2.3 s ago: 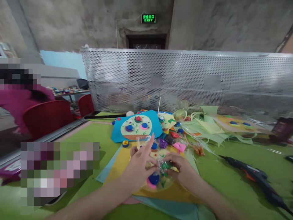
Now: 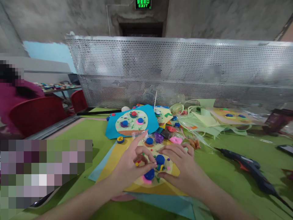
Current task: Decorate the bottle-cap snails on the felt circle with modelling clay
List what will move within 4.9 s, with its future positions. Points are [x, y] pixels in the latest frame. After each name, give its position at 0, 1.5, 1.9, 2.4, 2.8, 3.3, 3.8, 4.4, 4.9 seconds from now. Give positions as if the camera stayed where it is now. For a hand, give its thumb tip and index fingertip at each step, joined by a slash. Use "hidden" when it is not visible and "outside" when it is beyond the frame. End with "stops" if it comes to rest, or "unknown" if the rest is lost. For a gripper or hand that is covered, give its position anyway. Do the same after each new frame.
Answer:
left hand: [156, 163]/[147, 132] [169, 192]/[177, 162] [167, 187]/[173, 156] [168, 191]/[175, 161] [166, 192]/[173, 161] [166, 198]/[170, 155] [162, 179]/[157, 153] [164, 183]/[155, 152] [165, 195]/[158, 156]
right hand: [158, 173]/[159, 155] [159, 171]/[158, 158] [163, 165]/[160, 154] [162, 167]/[162, 158] [162, 168]/[160, 159] [157, 177]/[159, 165] [161, 183]/[162, 164] [163, 180]/[163, 165] [157, 191]/[161, 173]

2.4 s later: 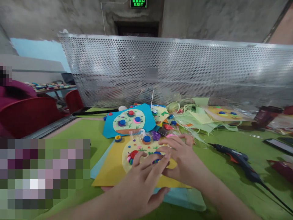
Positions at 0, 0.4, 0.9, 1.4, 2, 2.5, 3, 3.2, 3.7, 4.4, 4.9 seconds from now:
left hand: [164, 184]/[170, 155] [162, 185]/[169, 156] [162, 190]/[166, 151] [158, 173]/[154, 150] [160, 177]/[152, 149] [161, 188]/[155, 152] [161, 189]/[156, 150] [163, 185]/[154, 149] [163, 178]/[149, 145] [79, 146]/[76, 134] [88, 139]/[82, 126]
right hand: [158, 162]/[159, 154] [158, 163]/[157, 156] [154, 172]/[156, 161] [158, 178]/[159, 160] [160, 174]/[160, 161] [154, 186]/[158, 169] [157, 186]/[156, 169] [159, 182]/[157, 166] [159, 178]/[159, 163] [158, 176]/[160, 162] [159, 175]/[159, 162]

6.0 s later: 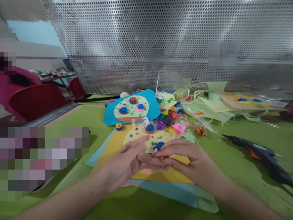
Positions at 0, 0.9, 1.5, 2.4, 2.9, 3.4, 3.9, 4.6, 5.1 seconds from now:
small piece of green clay: hidden hidden hidden [159, 162] [161, 160] [164, 153] [162, 153] stops
left hand: [145, 136]/[152, 137] [143, 142]/[145, 127] [154, 153]/[149, 126] [159, 155]/[145, 124] [159, 154]/[144, 125] [158, 152]/[145, 125] [161, 159]/[155, 131] [158, 160]/[156, 132] [154, 152]/[158, 131]
right hand: [164, 157]/[156, 159] [163, 157]/[162, 159] [162, 159]/[162, 165] [160, 165]/[160, 170] [163, 161]/[163, 165] [169, 147]/[168, 159] [170, 147]/[169, 157] [171, 149]/[170, 159] [172, 154]/[159, 145]

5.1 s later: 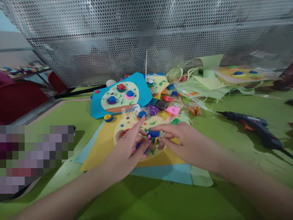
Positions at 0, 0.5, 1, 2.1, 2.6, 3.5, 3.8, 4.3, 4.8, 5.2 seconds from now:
left hand: [145, 139]/[147, 117] [146, 140]/[149, 117] [146, 140]/[152, 121] [144, 144]/[157, 124] [142, 144]/[155, 123] [140, 141]/[148, 117] [137, 140]/[147, 115] [140, 149]/[155, 126] [141, 145]/[155, 124] [133, 130]/[136, 108]
right hand: [164, 138]/[150, 131] [162, 145]/[152, 143] [163, 143]/[153, 141] [163, 148]/[154, 143] [163, 148]/[151, 138] [164, 147]/[146, 132] [165, 147]/[146, 131] [167, 132]/[156, 117] [168, 129]/[157, 115] [186, 112]/[185, 106]

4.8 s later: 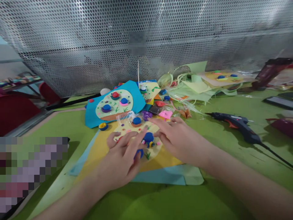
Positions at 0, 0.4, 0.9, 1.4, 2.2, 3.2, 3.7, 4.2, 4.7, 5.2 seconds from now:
clear bag of green clay: [169, 127] [169, 127] [161, 125] [149, 138] [148, 147] [151, 143] [150, 149] [148, 145] [148, 147] [151, 153]
left hand: [135, 151]/[147, 130] [127, 137]/[129, 116] [132, 137]/[131, 121] [130, 142]/[136, 132] [134, 147]/[117, 118] [134, 144]/[126, 120] unknown
right hand: [161, 133]/[150, 121] [176, 116]/[176, 110] [162, 129]/[159, 125] [153, 144]/[145, 139] [150, 152]/[144, 144] [148, 149]/[147, 143] [146, 155]/[144, 146] [147, 151]/[144, 145] [148, 152]/[145, 149] [151, 155]/[144, 156]

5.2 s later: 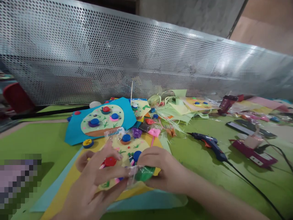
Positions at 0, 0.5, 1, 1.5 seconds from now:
left hand: [124, 175]/[123, 175] [130, 175]/[116, 137] [125, 178]/[126, 159] unknown
right hand: [142, 177]/[136, 178] [138, 181]/[141, 185] [138, 184]/[143, 190] [139, 182]/[145, 183]

